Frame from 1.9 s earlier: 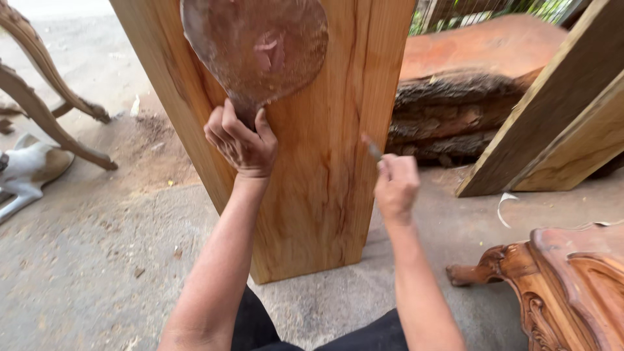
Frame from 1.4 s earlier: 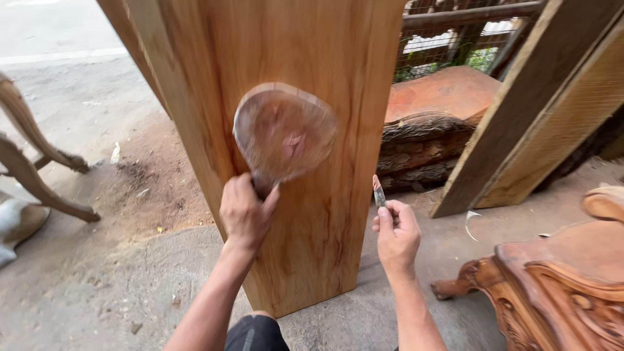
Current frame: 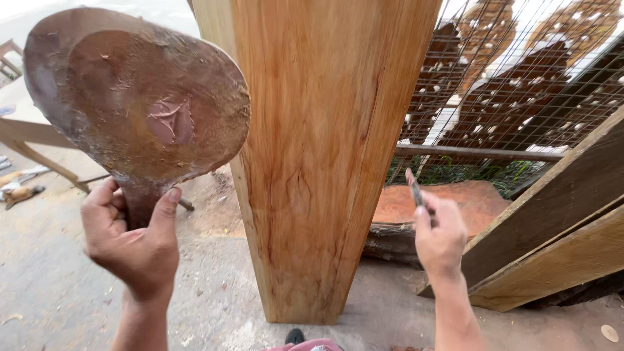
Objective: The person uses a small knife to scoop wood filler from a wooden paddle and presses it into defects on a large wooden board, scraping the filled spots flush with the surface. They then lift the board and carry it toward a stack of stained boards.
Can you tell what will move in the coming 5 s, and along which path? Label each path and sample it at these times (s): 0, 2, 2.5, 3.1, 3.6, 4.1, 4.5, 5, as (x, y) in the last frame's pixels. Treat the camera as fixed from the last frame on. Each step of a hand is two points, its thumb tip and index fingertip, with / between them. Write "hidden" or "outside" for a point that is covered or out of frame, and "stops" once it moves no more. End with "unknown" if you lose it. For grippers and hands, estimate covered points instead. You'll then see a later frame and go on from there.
large wooden board: (314, 127) (314, 127) (314, 127) (316, 116) (312, 119) (331, 114) (337, 136) outside
round wooden filler paddle: (141, 102) outside outside (231, 19) (260, 36) (253, 45) (232, 60) (179, 218)
small putty knife: (416, 193) hidden hidden (426, 100) (428, 102) (458, 148) outside hidden
left hand: (169, 191)/(123, 183) outside unknown

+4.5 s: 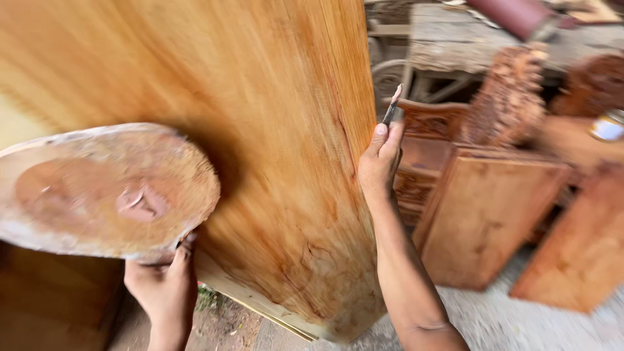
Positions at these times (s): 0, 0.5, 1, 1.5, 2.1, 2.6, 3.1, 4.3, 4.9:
large wooden board: (253, 127) (572, 241) outside outside outside outside outside outside outside
round wooden filler paddle: (112, 193) (304, 223) (592, 283) outside outside outside outside outside outside
small putty knife: (391, 110) outside hidden hidden hidden hidden hidden outside outside
left hand: (187, 240)/(167, 233) (362, 280)/(350, 263) outside outside outside outside outside outside outside
right hand: (383, 125)/(383, 130) outside unknown

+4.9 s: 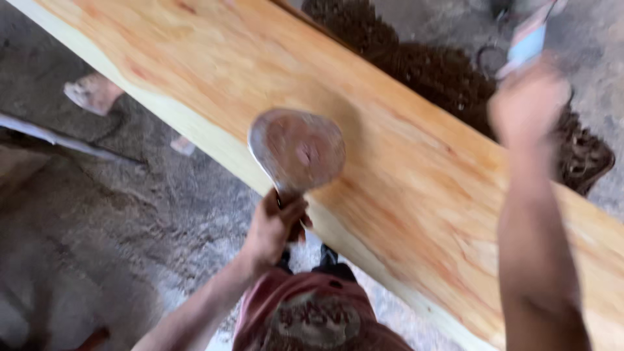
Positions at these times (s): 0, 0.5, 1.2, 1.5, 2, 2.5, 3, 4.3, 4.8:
large wooden board: (336, 141) (354, 191) stops
round wooden filler paddle: (296, 151) (338, 162) (361, 153) (361, 148) (362, 146) (364, 155) (389, 209) (534, 328) (586, 349)
small putty knife: (527, 47) (538, 209) (469, 280) (463, 258) (457, 253) (428, 339) (461, 348) outside outside
left hand: (305, 199)/(301, 197) (327, 218)/(313, 211) (340, 198)/(324, 174) (339, 194)/(326, 167) (341, 192)/(328, 167) (338, 202)/(329, 173) (350, 239)/(353, 208) (483, 329)/(509, 298) (526, 349)/(537, 324)
right hand: (512, 74)/(542, 61) (553, 227)/(555, 223) (479, 310)/(479, 297) (472, 287)/(468, 270) (468, 288)/(466, 270) outside/(434, 339) outside outside outside

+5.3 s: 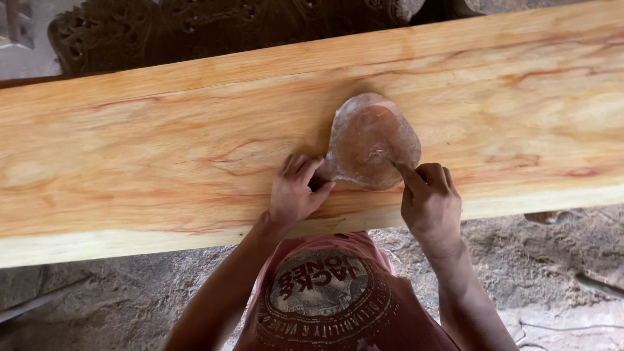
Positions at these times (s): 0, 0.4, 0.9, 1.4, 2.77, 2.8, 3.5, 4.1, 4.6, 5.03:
round wooden filler paddle: (372, 142) (282, 151) (227, 150) (231, 154) (231, 153) (232, 154) (231, 153) (231, 154) (225, 157) (207, 164)
small putty knife: (395, 164) (372, 137) (318, 80) (333, 86) (329, 84) (317, 85) (333, 93) (322, 95) (324, 90) (274, 94)
left hand: (331, 183)/(321, 161) (243, 189)/(231, 169) (193, 194)/(178, 176) (198, 197)/(182, 177) (198, 196)/(180, 179) (198, 196)/(180, 179) (198, 196)/(182, 179) (198, 197)/(181, 180) (188, 202)/(172, 183) (169, 208)/(154, 191)
right hand: (412, 183)/(399, 168) (376, 143)/(367, 134) (335, 94)/(322, 84) (344, 104)/(337, 91) (335, 106)/(333, 89) (330, 107)/(329, 90) (342, 106)/(342, 92) (334, 99)/(325, 93) (326, 104)/(321, 88) (288, 112)/(285, 97)

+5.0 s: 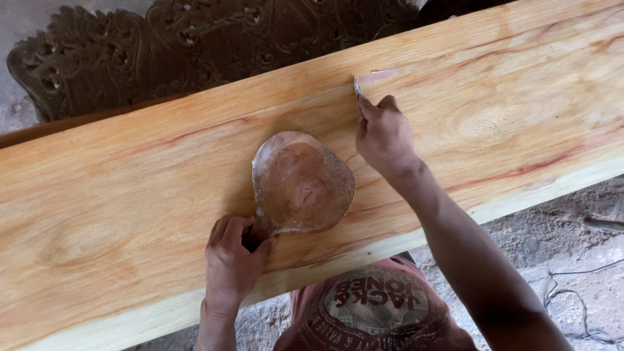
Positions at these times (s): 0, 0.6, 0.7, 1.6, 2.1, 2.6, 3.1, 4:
round wooden filler paddle: (302, 183) (303, 183) (302, 183) (302, 183) (305, 176) (327, 162) (325, 162) (322, 165)
small putty knife: (359, 94) (405, 79) (385, 82) (365, 95) (403, 89) (486, 54) (480, 56) (525, 45)
left hand: (268, 242)/(251, 226) (270, 241)/(251, 226) (269, 240)/(250, 225) (269, 241)/(251, 225) (279, 232)/(260, 219) (299, 218)/(280, 203) stops
right hand: (378, 111)/(371, 95) (399, 96)/(384, 83) (397, 97)/(383, 82) (388, 105)/(376, 89) (432, 98)/(423, 84) (495, 78)/(487, 59) (486, 66)/(479, 55) (524, 67)/(513, 50)

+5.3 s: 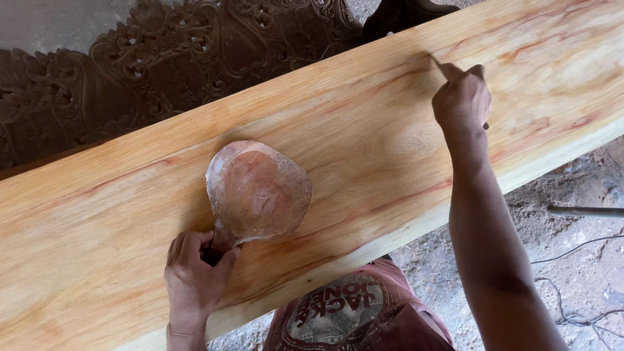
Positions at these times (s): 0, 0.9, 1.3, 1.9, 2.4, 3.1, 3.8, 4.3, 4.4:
round wooden filler paddle: (257, 192) (290, 180) (289, 180) (291, 172) (252, 204) (182, 229) stops
small putty knife: (439, 64) (441, 61) (439, 56) (370, 124) (281, 206) (261, 146) (253, 138) (280, 128) (255, 134)
left hand: (234, 252)/(212, 240) (268, 236)/(246, 223) (266, 237)/(245, 224) (270, 229)/(251, 217) (239, 264)/(215, 257) (159, 288)/(131, 279) stops
right hand: (444, 86)/(440, 73) (452, 81)/(449, 63) (457, 72)/(448, 57) (386, 126)/(377, 116) (307, 217)/(285, 207) (281, 159)/(267, 151) (282, 146)/(263, 135) (294, 145)/(282, 130) (278, 153)/(264, 134)

